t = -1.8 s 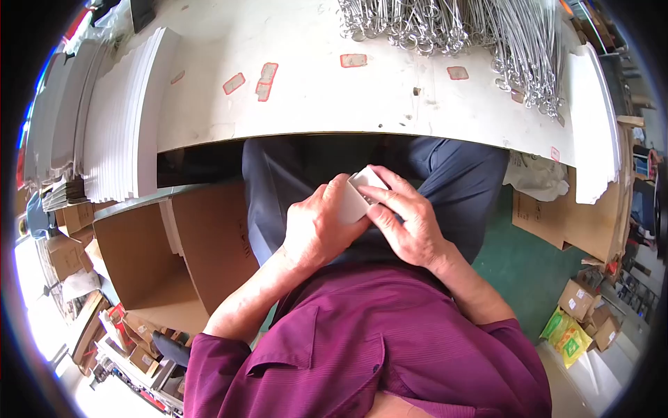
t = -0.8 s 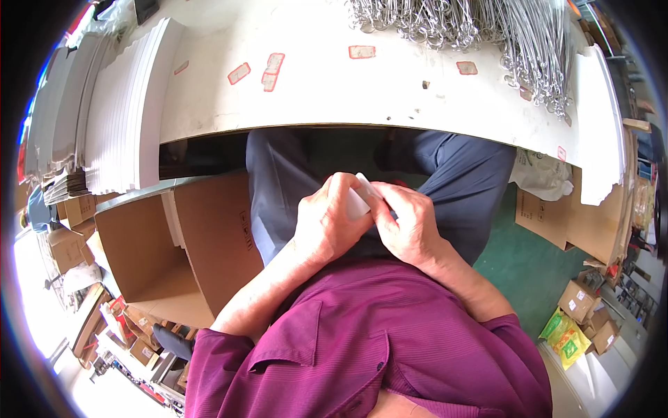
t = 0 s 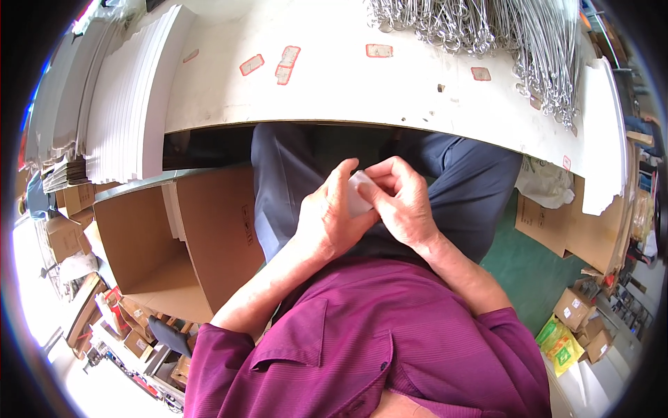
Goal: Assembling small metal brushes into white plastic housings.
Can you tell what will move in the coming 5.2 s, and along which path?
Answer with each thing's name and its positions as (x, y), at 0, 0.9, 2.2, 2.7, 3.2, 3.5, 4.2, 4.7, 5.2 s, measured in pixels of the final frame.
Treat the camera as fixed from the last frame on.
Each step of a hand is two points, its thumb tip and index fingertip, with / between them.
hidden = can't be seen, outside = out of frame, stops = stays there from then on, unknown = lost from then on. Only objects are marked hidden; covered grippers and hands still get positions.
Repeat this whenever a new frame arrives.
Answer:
long white cardboard box: (358, 195) (364, 194) (369, 194) (371, 194) (368, 195) (365, 192) (365, 190) (224, 129) (164, 82)
right hand: (361, 182)/(367, 175) (374, 177)/(380, 174) (383, 172)/(383, 174) (385, 169)/(386, 177) (382, 175)/(383, 178) (372, 196)/(375, 165) (382, 184)/(377, 160) (427, 104)/(427, 94) (414, 103)/(416, 101)

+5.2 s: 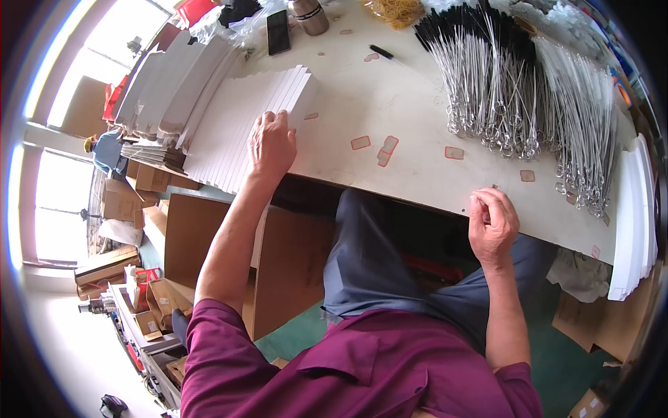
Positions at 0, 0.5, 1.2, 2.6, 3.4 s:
long white cardboard box: (285, 125) (291, 139) stops
long white cardboard box: hidden hidden (627, 229) (433, 198) (433, 196)
left hand: (293, 132)/(284, 117) (351, 144)/(348, 128) (354, 142)/(355, 132) (453, 236)/(476, 193) (462, 214)/(473, 178)
right hand: (476, 197)/(477, 196) (504, 213)/(508, 211) (608, 275)/(626, 265) (479, 246)/(484, 211) (500, 227)/(520, 202)

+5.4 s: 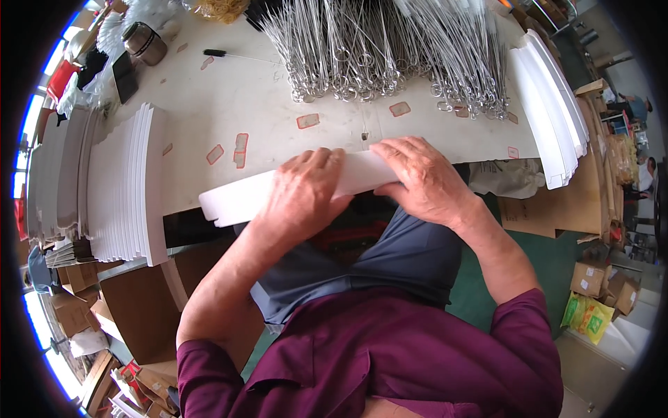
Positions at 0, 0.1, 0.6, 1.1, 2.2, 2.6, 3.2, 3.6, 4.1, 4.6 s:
long white cardboard box: (308, 183) (307, 179) (318, 165) (314, 146) (331, 160) (328, 208) (315, 208) (320, 210) (325, 226) (324, 231)
left hand: (341, 194)/(341, 153) (331, 195)/(330, 153) (322, 189)/(315, 142) (322, 163)/(312, 128) (260, 191)/(243, 156) (321, 237)/(312, 197) (329, 217)/(309, 184) (333, 220)/(311, 182) (346, 226)/(325, 185) (344, 232)/(332, 199)
right hand: (384, 187)/(375, 147) (385, 187)/(378, 145) (377, 180)/(373, 139) (378, 154)/(368, 122) (387, 173)/(403, 127) (368, 195)/(355, 173) (359, 196)/(367, 166) (354, 195)/(361, 169) (343, 212)/(343, 214) (337, 221)/(345, 225)

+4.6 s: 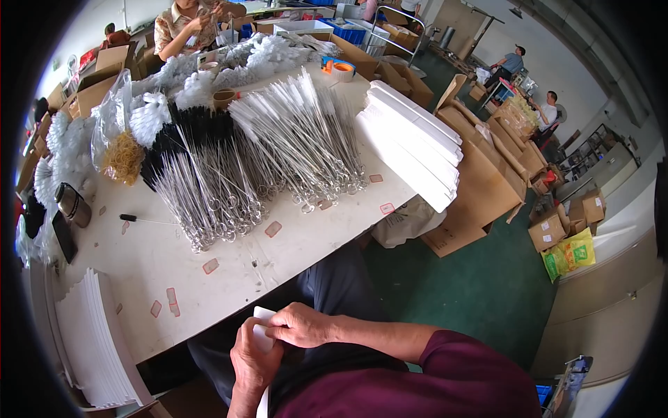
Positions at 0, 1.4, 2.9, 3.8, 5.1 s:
long white cardboard box: (263, 345) (273, 331) (274, 338) (268, 335) (161, 331)
left hand: (279, 339)/(257, 318) (290, 333)/(260, 317) (290, 339)/(264, 324) (281, 340)/(256, 320) (159, 296)/(138, 303)
right hand: (268, 334)/(277, 334) (271, 319)/(277, 320) (273, 321)/(279, 322) (276, 342)/(262, 318) (254, 267)/(255, 262)

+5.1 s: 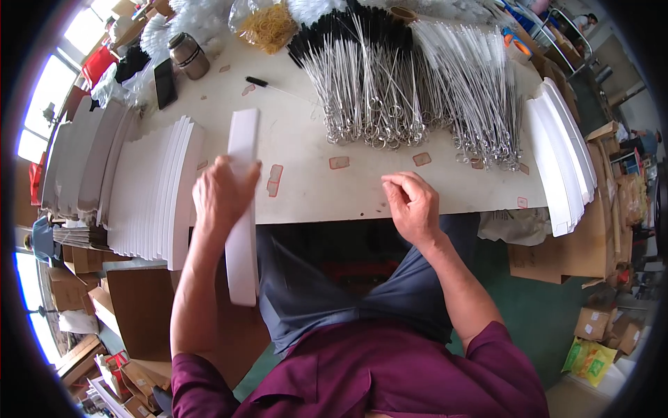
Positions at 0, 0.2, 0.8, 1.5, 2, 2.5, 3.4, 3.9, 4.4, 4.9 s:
long white cardboard box: (241, 204) (243, 185) stops
black-bristled wire brushes: hidden hidden (362, 71) (354, 61) (335, 66) (304, 91) (422, 138) (495, 152) stops
white-bristled wire brushes: hidden hidden hidden hidden hidden hidden hidden hidden (444, 102) (459, 85)
left hand: (260, 168)/(230, 167) (294, 136)/(265, 134) (366, 118)/(363, 117) (352, 110)/(344, 109) (326, 120)/(320, 122) (251, 155)/(251, 165) (388, 250)/(386, 244) (407, 174)/(406, 171) (449, 164)/(442, 160) (463, 143)/(460, 142)
right hand: (384, 186)/(385, 181) (386, 188)/(385, 185) (380, 193)/(380, 189) (369, 48)/(348, 67) (353, 47)/(350, 52) (355, 46)/(349, 53) (415, 141)/(383, 143) (488, 163)/(472, 161) (495, 167)/(477, 166) (491, 163)/(475, 163)

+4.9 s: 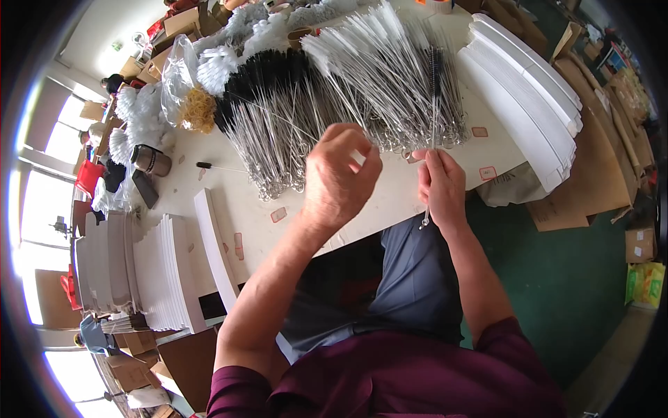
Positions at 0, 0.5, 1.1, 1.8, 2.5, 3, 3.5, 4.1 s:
long white cardboard box: (214, 252) (214, 252) (214, 252) (214, 252) (214, 252) (223, 253) (232, 264) (208, 257)
black-bristled wire brushes: (433, 136) (392, 96) (310, 196) (309, 243) (322, 241) (321, 250) (298, 291) (311, 299)
white-bristled wire brushes: (339, 94) (269, 77) (302, 221) (315, 252) (324, 245) (327, 258) (300, 293) (314, 300)
left hand: (371, 150)/(368, 150) (209, 77)/(231, 75) (209, 153)/(227, 165) (237, 200)/(238, 202) (270, 248)/(265, 243) (232, 255)/(217, 261) (213, 251)/(240, 245) (195, 246)/(205, 229)
right hand: (428, 148)/(411, 156) (386, 93)/(375, 102) (324, 196)/(310, 217) (338, 258)/(330, 270) (340, 261)/(338, 271) (335, 270)/(338, 280) (315, 301)/(325, 310) (332, 309)/(344, 321)

